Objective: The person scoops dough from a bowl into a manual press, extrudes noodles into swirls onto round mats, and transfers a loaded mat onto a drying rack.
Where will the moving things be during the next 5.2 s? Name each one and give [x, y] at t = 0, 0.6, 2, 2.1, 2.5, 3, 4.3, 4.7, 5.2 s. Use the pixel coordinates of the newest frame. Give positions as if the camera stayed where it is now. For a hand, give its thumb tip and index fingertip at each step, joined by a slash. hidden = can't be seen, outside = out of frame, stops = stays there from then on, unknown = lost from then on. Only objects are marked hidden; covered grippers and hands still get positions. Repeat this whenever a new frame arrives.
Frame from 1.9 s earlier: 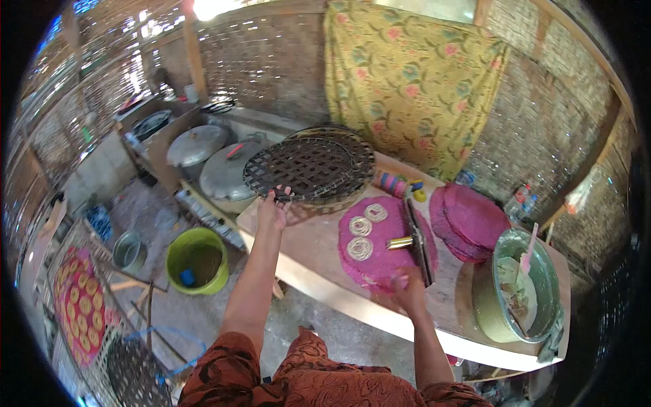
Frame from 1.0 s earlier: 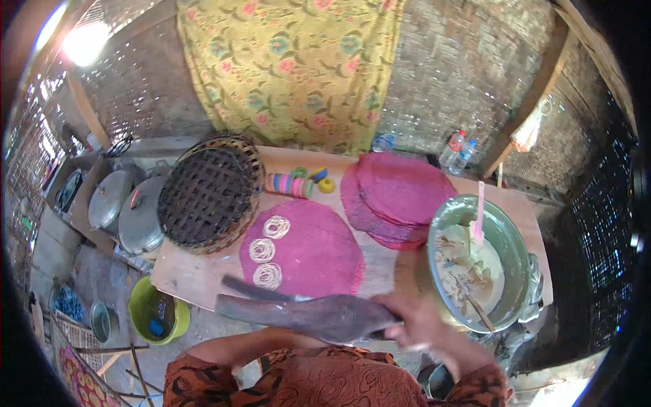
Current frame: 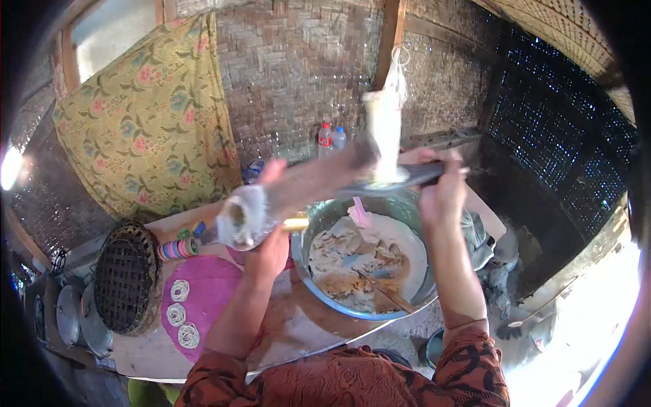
wooden press body with brass barrel: [259, 209] [140, 244] [281, 239] [297, 232] [339, 220] [323, 167] [361, 207] [359, 188] [358, 167]
wooden press plunger with handle: [384, 175] [212, 270] [208, 219] [214, 210] [234, 210] hidden [270, 204] [272, 222] [273, 199]
wooden dough spatula: [391, 294] [394, 258] [397, 275] [405, 254] [397, 212] [409, 204] [401, 213] [404, 173] [390, 197]
left hand: [262, 215]/[257, 192] [159, 247]/[153, 234] [280, 226]/[281, 209] [292, 221]/[293, 207] [336, 205]/[335, 191] [340, 177]/[330, 159] [369, 204]/[369, 185] [371, 193]/[363, 160] [366, 169]/[357, 140]
right hand: [453, 151]/[444, 150] [414, 266]/[400, 259] [430, 272]/[414, 265] [441, 255]/[426, 243] [441, 223]/[428, 203] [460, 235]/[455, 220] [452, 235]/[438, 211] [442, 231]/[441, 195] [415, 247]/[415, 218]

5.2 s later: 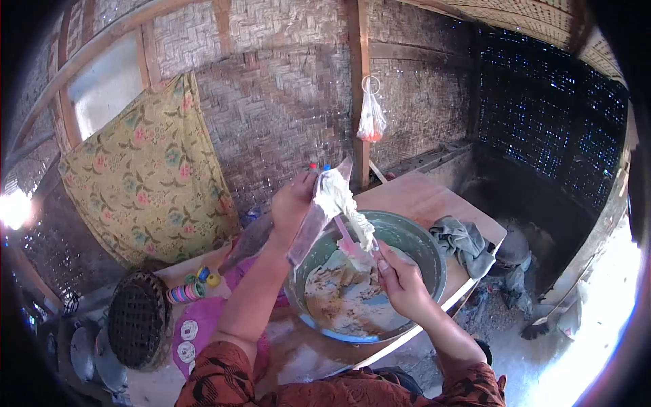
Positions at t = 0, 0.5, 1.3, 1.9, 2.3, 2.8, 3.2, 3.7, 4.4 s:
wooden press body with brass barrel: [323, 201] [130, 231] [162, 359] [151, 367] [197, 356] [176, 357] [176, 356] [180, 351] [207, 347]
wooden press plunger with handle: [251, 239] [222, 286] [169, 332] [141, 340] [200, 336] [176, 341] [175, 340] [182, 338] [206, 333]
wooden dough spatula: [359, 224] [411, 292] stops
left hand: [331, 202]/[319, 177] [150, 222]/[151, 222] [169, 379]/[175, 358] [104, 344]/[126, 308] [160, 305]/[174, 302] [141, 312]/[144, 310] [136, 311]/[142, 311] [139, 308]/[147, 311] [168, 304]/[177, 305]
right hand: [382, 267]/[378, 240] [318, 304]/[309, 283] [178, 365]/[168, 314] [192, 374]/[192, 397] [205, 341]/[221, 367] [188, 349]/[206, 364] [188, 349]/[210, 360] [205, 347]/[217, 362] [219, 337]/[239, 358]

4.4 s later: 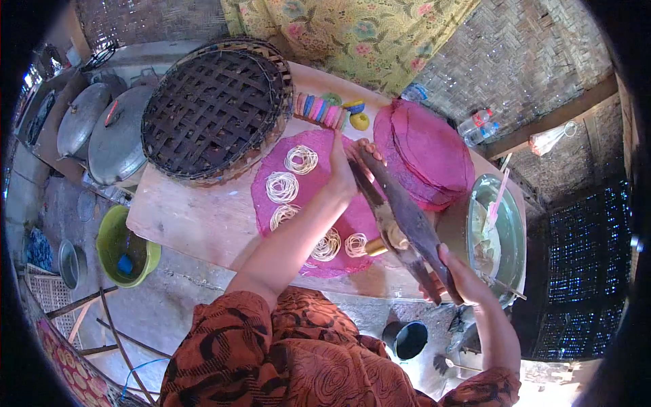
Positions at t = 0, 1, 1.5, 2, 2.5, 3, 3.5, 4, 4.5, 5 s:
wooden press body with brass barrel: [391, 234] [388, 203] [406, 197] [407, 196] [378, 190] [368, 197] [370, 196] [369, 185] [342, 291] [420, 284]
wooden press plunger with handle: [409, 219] [408, 191] [420, 185] [417, 186] [393, 179] [379, 184] [380, 186] [387, 169] [360, 306] [549, 335]
left hand: [336, 126]/[362, 142] [343, 99]/[362, 118] [346, 104]/[366, 120] [347, 106]/[362, 121] [314, 90]/[335, 108] [289, 103]/[308, 120] [290, 109]/[306, 129] [240, 65]/[299, 64] [389, 302]/[395, 288] [417, 292]/[426, 278]
right hand: [444, 245]/[421, 267] [439, 219]/[417, 245] [452, 200]/[442, 232] [447, 199]/[442, 232] [420, 197]/[407, 223] [413, 196]/[412, 228] [410, 197]/[409, 226] [427, 190]/[405, 218] [388, 286]/[386, 259] [580, 285]/[590, 278]

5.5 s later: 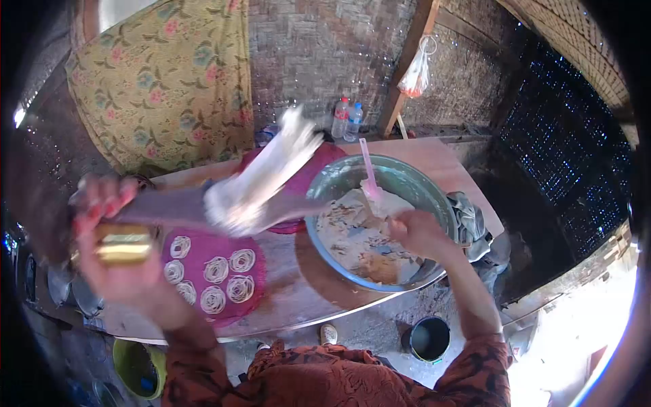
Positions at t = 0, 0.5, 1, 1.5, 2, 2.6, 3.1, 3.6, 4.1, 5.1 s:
wooden press body with brass barrel: [102, 242] [216, 292] [243, 272] [364, 216] [342, 183] [362, 168] [366, 159] [389, 165] [349, 135] [189, 284]
wooden press plunger with handle: [236, 206] [263, 290] [298, 266] [277, 193] [259, 198] [283, 202] [301, 199] [318, 196] [291, 218] [228, 272]
wooden dough spatula: [453, 245] [409, 223] [397, 240] [444, 207] [475, 192] [465, 190] [475, 171] [437, 177] [426, 182] [403, 259]
left hand: [79, 230]/[98, 225] [234, 296]/[205, 274] [256, 268]/[224, 240] [368, 198]/[362, 185] [349, 182]/[340, 161] [379, 179]/[360, 158] [368, 148]/[363, 137] [399, 156]/[390, 142] [370, 139]/[356, 115] [209, 302]/[202, 275]
right hand: [388, 227]/[396, 225] [417, 231]/[404, 230] [403, 253]/[384, 249] [454, 215]/[444, 209] [481, 210]/[478, 186] [476, 213]/[473, 191] [474, 207]/[480, 175] [440, 216]/[442, 184] [443, 230]/[441, 201] [210, 301]/[234, 218]

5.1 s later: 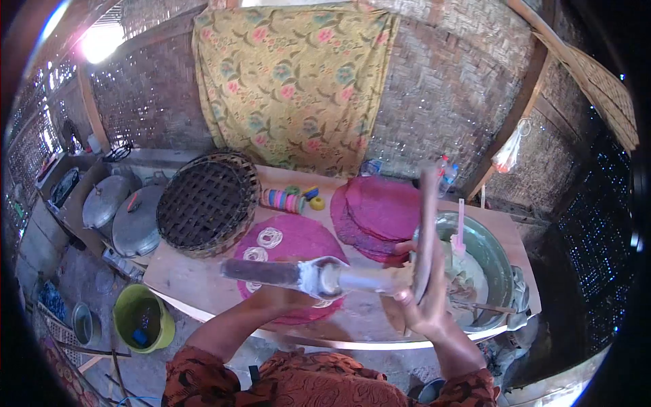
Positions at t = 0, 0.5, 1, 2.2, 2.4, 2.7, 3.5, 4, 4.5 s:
wooden press body with brass barrel: [315, 276] [303, 304] [308, 240] [289, 220] [284, 230] [298, 230] [315, 216] [314, 225] [335, 228]
wooden press plunger with handle: [419, 270] [312, 265] [333, 194] [305, 204] [301, 214] [311, 218] [328, 202] [326, 214] [346, 215]
left hand: [332, 297]/[333, 272] [303, 335]/[317, 309] [233, 131]/[289, 120] [241, 165]/[259, 162] [239, 172]/[258, 172] [258, 172]/[276, 175] [266, 166]/[283, 166] [270, 178]/[287, 179] [294, 181]/[310, 181]
right hand: [397, 290]/[430, 232] [297, 300]/[317, 247] [359, 244]/[314, 271] [314, 216]/[314, 232] [312, 226]/[310, 244] [327, 239]/[326, 253] [339, 209]/[342, 231] [338, 221]/[342, 239] [357, 214]/[355, 239]

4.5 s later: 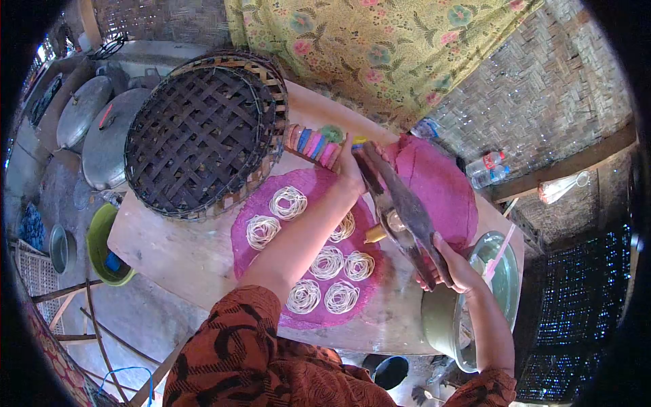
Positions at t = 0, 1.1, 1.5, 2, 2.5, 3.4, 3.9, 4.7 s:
wooden press body with brass barrel: [389, 223] [378, 210] [350, 180] [348, 168] [344, 178] [426, 211] [428, 219] [428, 219]
wooden press plunger with handle: [410, 212] [395, 203] [367, 168] [363, 153] [355, 166] [417, 209] [418, 216] [418, 216]
round pink mesh mat: [307, 247] [307, 247] [307, 247] [307, 247] [307, 247] [307, 247] [308, 250] [309, 273]
left hand: [347, 131]/[374, 143] [342, 120]/[364, 136] [296, 87]/[322, 99] [281, 77]/[306, 84] [288, 97]/[307, 108] [218, 272]/[217, 261] [229, 277]/[228, 272] [237, 314]/[229, 303]
right hand: [438, 235]/[417, 258] [421, 231]/[406, 252] [399, 188]/[385, 223] [400, 173]/[395, 209] [382, 188]/[380, 213] [423, 244]/[444, 243] [380, 252]/[383, 254] [384, 265]/[383, 259]

